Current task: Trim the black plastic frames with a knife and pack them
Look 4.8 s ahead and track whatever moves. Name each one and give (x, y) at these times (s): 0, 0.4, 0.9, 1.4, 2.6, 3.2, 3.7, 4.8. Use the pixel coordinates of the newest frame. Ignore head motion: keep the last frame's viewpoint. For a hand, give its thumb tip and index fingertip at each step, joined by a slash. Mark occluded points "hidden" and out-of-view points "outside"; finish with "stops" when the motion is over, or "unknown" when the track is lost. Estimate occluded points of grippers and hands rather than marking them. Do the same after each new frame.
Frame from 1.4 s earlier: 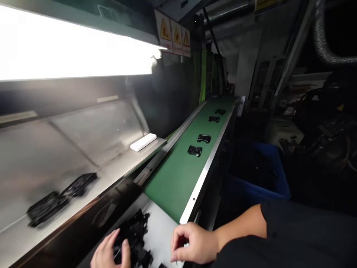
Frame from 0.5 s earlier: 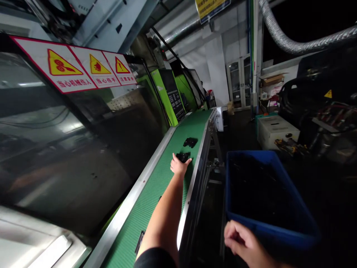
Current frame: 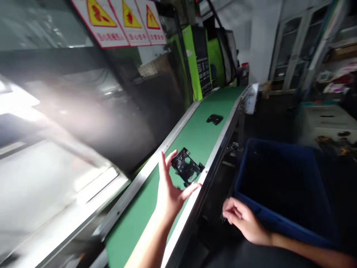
black plastic frame: (187, 167) outside outside hidden hidden hidden hidden hidden
black plastic frame: (215, 119) (215, 119) (215, 119) (215, 119) (209, 120) (170, 229) outside hidden
small thin blade: (223, 217) hidden hidden hidden hidden (184, 240) outside hidden
right hand: (223, 211)/(227, 215) outside outside outside (266, 208)/(269, 217) (190, 233)/(196, 235) outside unknown

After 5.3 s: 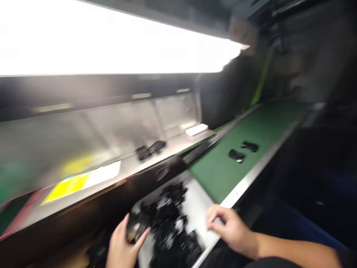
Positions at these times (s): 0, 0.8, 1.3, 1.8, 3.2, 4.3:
black plastic frame: (250, 146) (250, 146) (250, 146) (259, 143) (194, 230) outside
small thin blade: hidden hidden hidden (307, 159) (201, 232) hidden
right hand: (204, 234)/(211, 230) (223, 216)/(229, 218) (285, 182)/(288, 189) (308, 156)/(313, 160) (205, 235)/(213, 236) (101, 187)/(96, 192)

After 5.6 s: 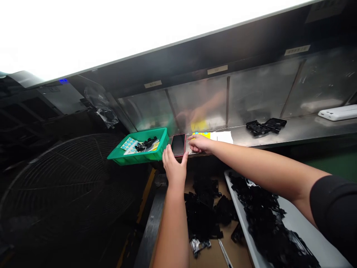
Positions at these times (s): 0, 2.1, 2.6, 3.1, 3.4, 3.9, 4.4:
black plastic frame: hidden (300, 229) outside outside hidden outside outside
left hand: (185, 153)/(172, 145) (283, 238)/(275, 227) outside outside unknown
right hand: (184, 140)/(184, 141) (305, 227)/(280, 209) outside unknown

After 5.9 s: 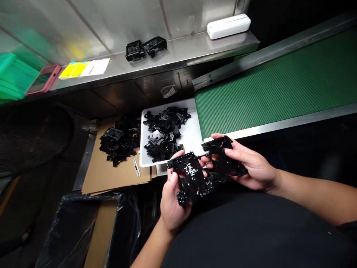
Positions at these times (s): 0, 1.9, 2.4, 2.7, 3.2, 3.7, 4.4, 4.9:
black plastic frame: (223, 157) (113, 212) (97, 225) (84, 236) (87, 236) (102, 226) (114, 220) (109, 222)
black plastic frame: (190, 177) (63, 254) outside (39, 267) (49, 257) (67, 242) (79, 234) (71, 239)
left hand: (176, 168)/(179, 150) (31, 263)/(69, 217) outside/(46, 233) unknown
right hand: (222, 151)/(211, 137) (64, 245)/(93, 200) (52, 243)/(65, 220) (33, 259)/(49, 232) (42, 267)/(53, 230) (64, 249)/(74, 218) (81, 241)/(89, 210) (74, 244)/(85, 214)

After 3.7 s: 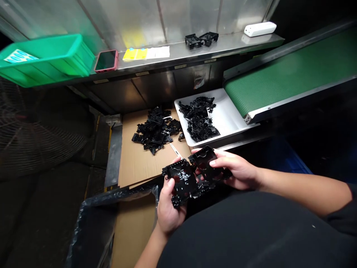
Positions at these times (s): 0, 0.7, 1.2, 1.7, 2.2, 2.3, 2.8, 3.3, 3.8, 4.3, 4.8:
black plastic frame: (209, 165) (215, 161) (211, 164) (207, 168) (203, 174) (203, 174) (210, 164) (235, 137) (258, 120) (276, 115) (280, 117)
black plastic frame: (182, 182) (188, 176) (184, 179) (180, 185) (177, 193) (176, 195) (186, 187) (211, 162) (234, 145) (250, 137) (257, 134)
left hand: (173, 174)/(176, 159) (180, 168)/(184, 155) (176, 172)/(181, 158) (172, 177)/(177, 161) (168, 187)/(171, 169) (168, 189)/(170, 170) (178, 184)/(175, 166) (205, 157)/(196, 147) (231, 137)/(219, 130) (248, 129)/(235, 124) (256, 126)/(244, 121)
right hand: (209, 166)/(195, 152) (217, 162)/(202, 148) (212, 164)/(199, 152) (208, 170)/(197, 158) (205, 175)/(189, 164) (204, 176)/(187, 164) (212, 165)/(196, 155) (238, 136)/(218, 130) (260, 119)/(243, 115) (280, 114)/(259, 110) (283, 114)/(262, 112)

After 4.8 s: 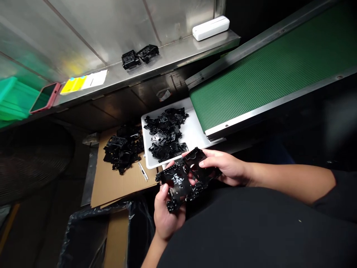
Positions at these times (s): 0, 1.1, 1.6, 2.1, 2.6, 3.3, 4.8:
black plastic frame: (200, 165) (151, 178) (143, 175) (142, 177) (144, 181) (138, 185) (122, 197)
black plastic frame: (176, 185) (130, 190) (124, 188) (121, 190) (123, 193) (115, 200) (100, 208)
left hand: (169, 179)/(172, 162) (118, 182)/(135, 175) (113, 182)/(126, 172) (109, 184)/(125, 176) (114, 186)/(128, 177) (106, 192)/(120, 184) (92, 201)/(106, 193)
right hand: (198, 166)/(185, 156) (154, 167)/(147, 176) (147, 160)/(131, 164) (148, 157)/(129, 166) (147, 162)/(130, 171) (146, 162)/(124, 175) (133, 172)/(107, 188)

